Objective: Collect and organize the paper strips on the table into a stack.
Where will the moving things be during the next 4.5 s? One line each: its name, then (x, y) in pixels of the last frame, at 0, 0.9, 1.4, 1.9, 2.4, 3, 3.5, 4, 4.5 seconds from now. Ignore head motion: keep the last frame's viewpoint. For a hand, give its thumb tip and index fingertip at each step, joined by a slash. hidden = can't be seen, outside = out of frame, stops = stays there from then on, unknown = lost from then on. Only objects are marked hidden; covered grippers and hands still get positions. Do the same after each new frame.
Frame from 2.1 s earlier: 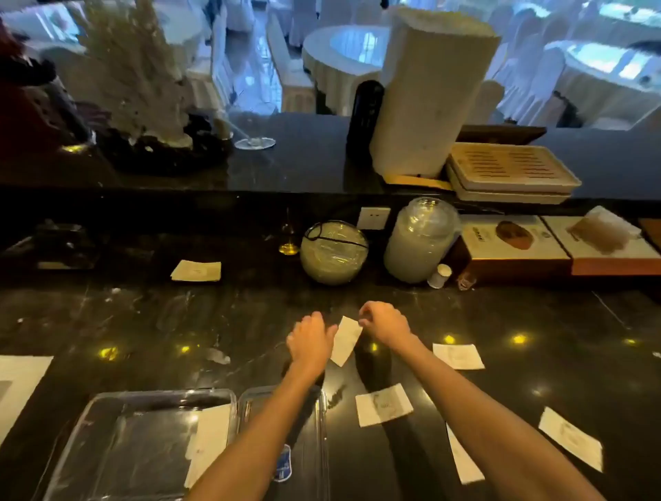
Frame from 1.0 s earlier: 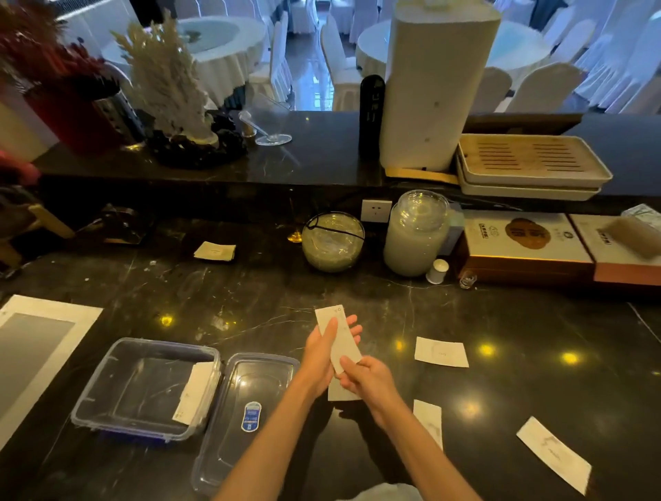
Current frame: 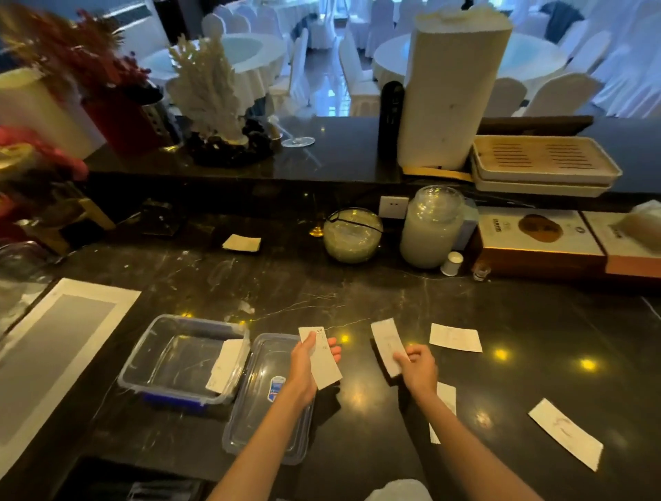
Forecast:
stack of white paper strips: (320, 357) (378, 363) (363, 371) (394, 358) (386, 339) (382, 344) (393, 318) (376, 351) (406, 353)
white paper strip: (443, 411) (440, 412) (434, 393) (392, 355) hidden hidden hidden hidden hidden
white paper strip: (455, 338) (455, 338) (455, 338) (455, 338) (452, 338) (451, 341) (416, 301) (379, 349) hidden
left hand: (315, 334)/(323, 337) (382, 345)/(384, 343) (369, 351)/(368, 342) (401, 342)/(401, 339) (394, 322)/(390, 319) (392, 329)/(393, 334) (392, 286)/(408, 298) (386, 334)/(388, 333) (415, 337)/(415, 327)
right hand: (398, 354)/(405, 355) (448, 390)/(458, 394) (444, 400)/(454, 403) (402, 364)/(412, 365) (467, 316)/(468, 308) (467, 337)/(467, 330) (423, 309)/(435, 300) (379, 355)/(401, 344) (411, 368)/(432, 358)

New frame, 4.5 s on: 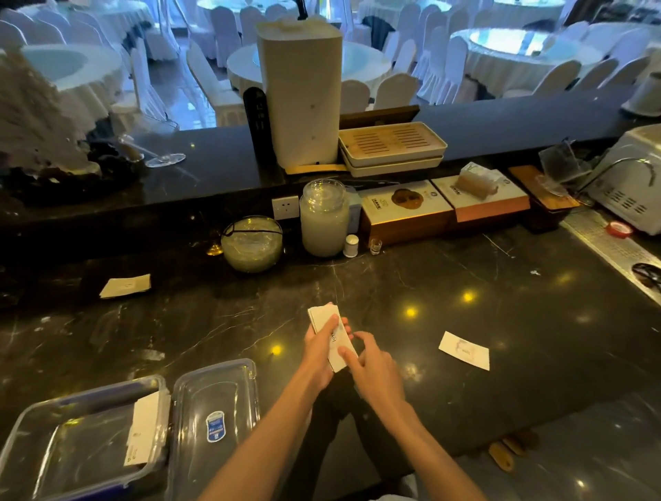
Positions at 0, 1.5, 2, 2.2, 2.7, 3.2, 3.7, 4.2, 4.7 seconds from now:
stack of white paper strips: (333, 336) (415, 347) (421, 341) (420, 344) (414, 343) (391, 342) (369, 376) (282, 385) (238, 393)
white paper strip: (465, 350) (462, 332) (429, 335) hidden hidden hidden hidden hidden hidden
left hand: (337, 319)/(334, 310) (412, 319)/(416, 332) (413, 312)/(416, 322) (413, 322)/(410, 328) (402, 326)/(404, 328) (379, 328)/(378, 328) (356, 343)/(350, 343) (259, 342)/(273, 348) (217, 348)/(234, 355)
right hand: (340, 346)/(356, 331) (467, 333)/(472, 328) (430, 338)/(438, 330) (428, 341)/(440, 338) (424, 340)/(429, 336) (417, 344)/(407, 349) (386, 386)/(374, 390) (295, 400)/(277, 398) (243, 385)/(221, 400)

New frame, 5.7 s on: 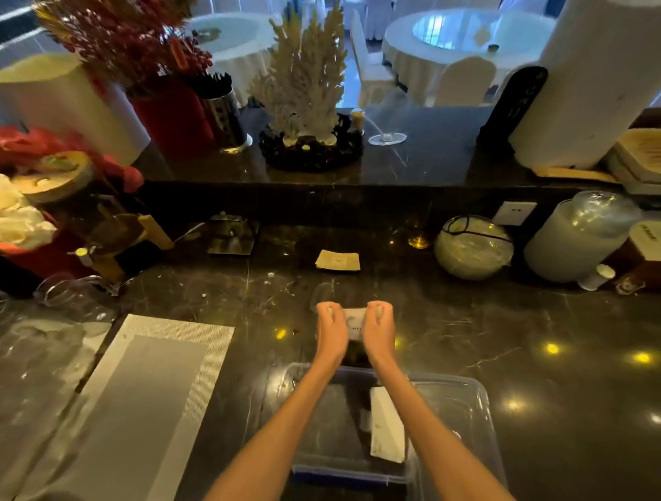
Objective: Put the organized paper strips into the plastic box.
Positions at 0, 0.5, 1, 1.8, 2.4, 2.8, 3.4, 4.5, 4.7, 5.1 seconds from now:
stack of white paper strips: (354, 323) (343, 289) (342, 292) (343, 256) (341, 265) (354, 277) (526, 395) (591, 459) (597, 459) (603, 453)
left hand: (337, 307)/(338, 309) (327, 282)/(330, 282) (328, 287)/(331, 289) (330, 253)/(327, 244) (336, 263)/(319, 259) (344, 280)/(339, 266) (512, 395)/(525, 375) (565, 431)/(579, 434) (574, 430)/(584, 433) (581, 425)/(596, 435)
right hand: (372, 306)/(371, 304) (357, 284)/(353, 280) (355, 286)/(349, 286) (344, 249)/(360, 247) (342, 259)/(355, 257) (358, 274)/(368, 266) (557, 374)/(545, 377) (618, 448)/(621, 423) (621, 444)/(614, 421) (631, 440)/(607, 439)

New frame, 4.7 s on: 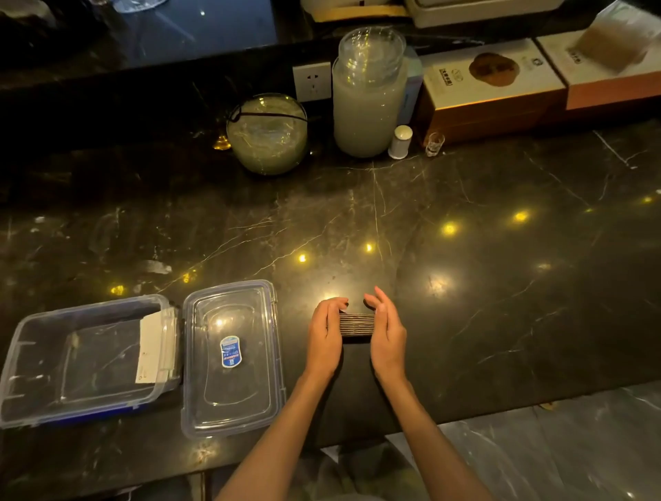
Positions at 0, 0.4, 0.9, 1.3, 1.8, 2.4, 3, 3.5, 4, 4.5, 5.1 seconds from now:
stack of white paper strips: (356, 324) (360, 318) (359, 325) (359, 329) (360, 329) (277, 363) (101, 360) (70, 367) (74, 349) (44, 361) (79, 358)
left hand: (335, 305)/(350, 304) (341, 298)/(355, 304) (340, 306)/(352, 315) (339, 309)/(352, 319) (338, 308)/(352, 318) (261, 309)/(257, 332) (56, 279)/(104, 314) (65, 358)/(78, 339) (68, 347)/(72, 333) (46, 339)/(78, 335) (81, 341)/(95, 331)
right hand: (380, 305)/(375, 286) (385, 299)/(371, 304) (384, 304)/(369, 311) (383, 309)/(368, 315) (384, 308)/(369, 317) (279, 332)/(273, 348) (93, 365)/(115, 357) (44, 367)/(78, 356) (53, 357)/(83, 332) (22, 377)/(28, 345) (67, 361)/(79, 337)

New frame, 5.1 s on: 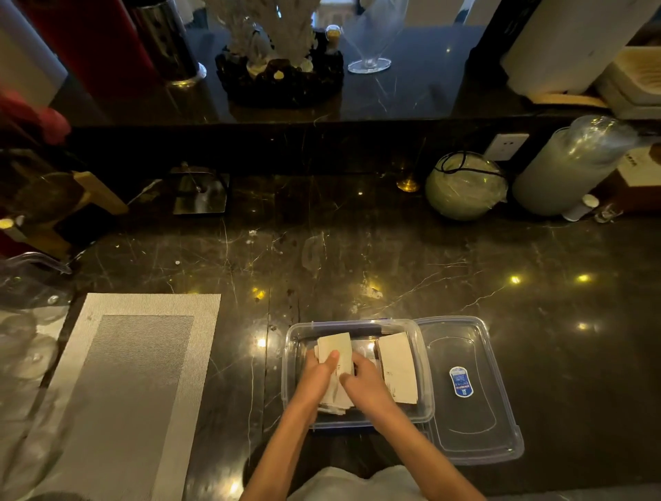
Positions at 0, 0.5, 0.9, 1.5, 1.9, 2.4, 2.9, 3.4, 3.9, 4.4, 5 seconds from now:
stack of white paper strips: (336, 370) (348, 364) (348, 366) (356, 366) stops
left hand: (336, 353)/(330, 345) (346, 352)/(331, 341) (345, 365)/(345, 349) (357, 365)/(360, 354) (354, 369)/(361, 362) (353, 373)/(354, 371) (358, 368)/(361, 356) (358, 369)/(360, 356) (356, 367)/(360, 355) (355, 364)/(359, 353) (353, 368)/(354, 349)
right hand: (340, 372)/(336, 350) (350, 364)/(351, 350) (347, 368)/(350, 348) (356, 366)/(357, 350) (359, 368)/(359, 361) (361, 374)/(364, 365) (356, 367)/(358, 362) (356, 371)/(359, 362) (354, 368)/(356, 357) (358, 369)/(359, 356) (362, 372)/(360, 358)

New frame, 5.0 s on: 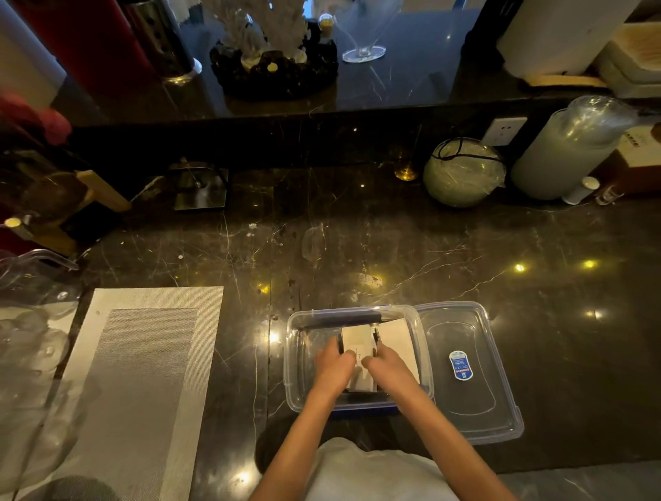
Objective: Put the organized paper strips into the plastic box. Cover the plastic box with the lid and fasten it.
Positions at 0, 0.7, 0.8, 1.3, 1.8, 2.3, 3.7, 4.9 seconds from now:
stack of white paper strips: (359, 354) (362, 370) (362, 370) (362, 370) (362, 370) (362, 370) (362, 370) (346, 341)
clear plastic lid with blue label: (462, 368) (471, 377) (473, 378) (522, 296) (358, 340) (359, 350) (358, 357) (347, 345)
clear plastic box with blue latches: (358, 359) (358, 359) (358, 359) (358, 359) (358, 359) (358, 359) (358, 366) (346, 352)
left hand: (353, 353)/(354, 335) (456, 317)/(444, 304) (455, 319)/(444, 306) (463, 244)/(460, 228) (291, 341)/(281, 336) (296, 361)/(283, 349) (356, 325)/(350, 301) (325, 342)/(300, 339)
right hand: (362, 357)/(360, 344) (508, 439)/(504, 436) (511, 442)/(510, 439) (573, 353)/(600, 322) (418, 336)/(414, 309) (419, 346)/(418, 319) (374, 419)/(387, 411) (394, 344)/(391, 329)

